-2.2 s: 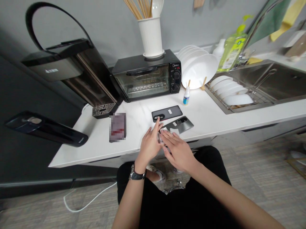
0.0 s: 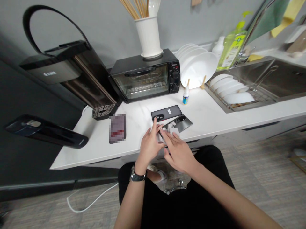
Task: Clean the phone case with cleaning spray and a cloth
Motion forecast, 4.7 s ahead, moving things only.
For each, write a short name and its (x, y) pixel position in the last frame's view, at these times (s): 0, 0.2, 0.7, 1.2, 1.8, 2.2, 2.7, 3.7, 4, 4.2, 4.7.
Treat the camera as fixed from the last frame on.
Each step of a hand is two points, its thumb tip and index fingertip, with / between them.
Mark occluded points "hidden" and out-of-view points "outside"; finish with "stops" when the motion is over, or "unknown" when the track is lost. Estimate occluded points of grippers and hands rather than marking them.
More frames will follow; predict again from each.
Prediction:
gray cleaning cloth: (170, 133) (185, 124) (168, 130) (186, 118) (190, 120) (168, 131) (167, 129) (189, 124) (169, 128) (172, 131) (168, 131)
left hand: (162, 141)/(155, 118) (169, 141)/(157, 117) (161, 140)/(155, 118) (169, 141)/(157, 117) (169, 141)/(160, 117) (164, 141)/(159, 119) (164, 141)/(160, 119) (169, 141)/(162, 119) (164, 140)/(162, 120) stops
right hand: (164, 150)/(160, 133) (179, 137)/(179, 121) (158, 146)/(157, 129) (176, 130)/(180, 117) (183, 129)/(184, 117) (164, 150)/(160, 138) (160, 148)/(157, 135) (187, 131)/(182, 121) (163, 143)/(160, 131) (171, 147)/(165, 136) (160, 149)/(158, 136)

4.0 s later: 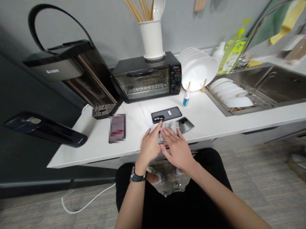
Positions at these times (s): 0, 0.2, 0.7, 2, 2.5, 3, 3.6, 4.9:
gray cleaning cloth: (169, 130) (173, 132) (168, 132) (177, 127) (196, 121) (177, 130) (177, 129) (170, 132)
left hand: (165, 142)/(163, 121) (166, 143)/(163, 121) (164, 141)/(163, 121) (168, 142)/(163, 119) (171, 143)/(164, 119) (169, 142)/(163, 120) stops
right hand: (163, 144)/(160, 132) (171, 149)/(165, 137) (160, 150)/(158, 137) (166, 138)/(168, 126) (187, 127)/(188, 118) (171, 145)/(169, 132) (168, 144)/(168, 130) (163, 153)/(163, 134)

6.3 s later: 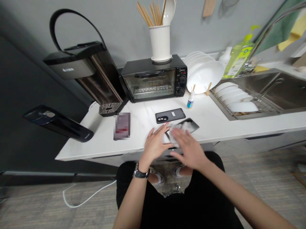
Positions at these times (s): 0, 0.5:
right hand: (173, 150)/(173, 130) (164, 158)/(163, 139)

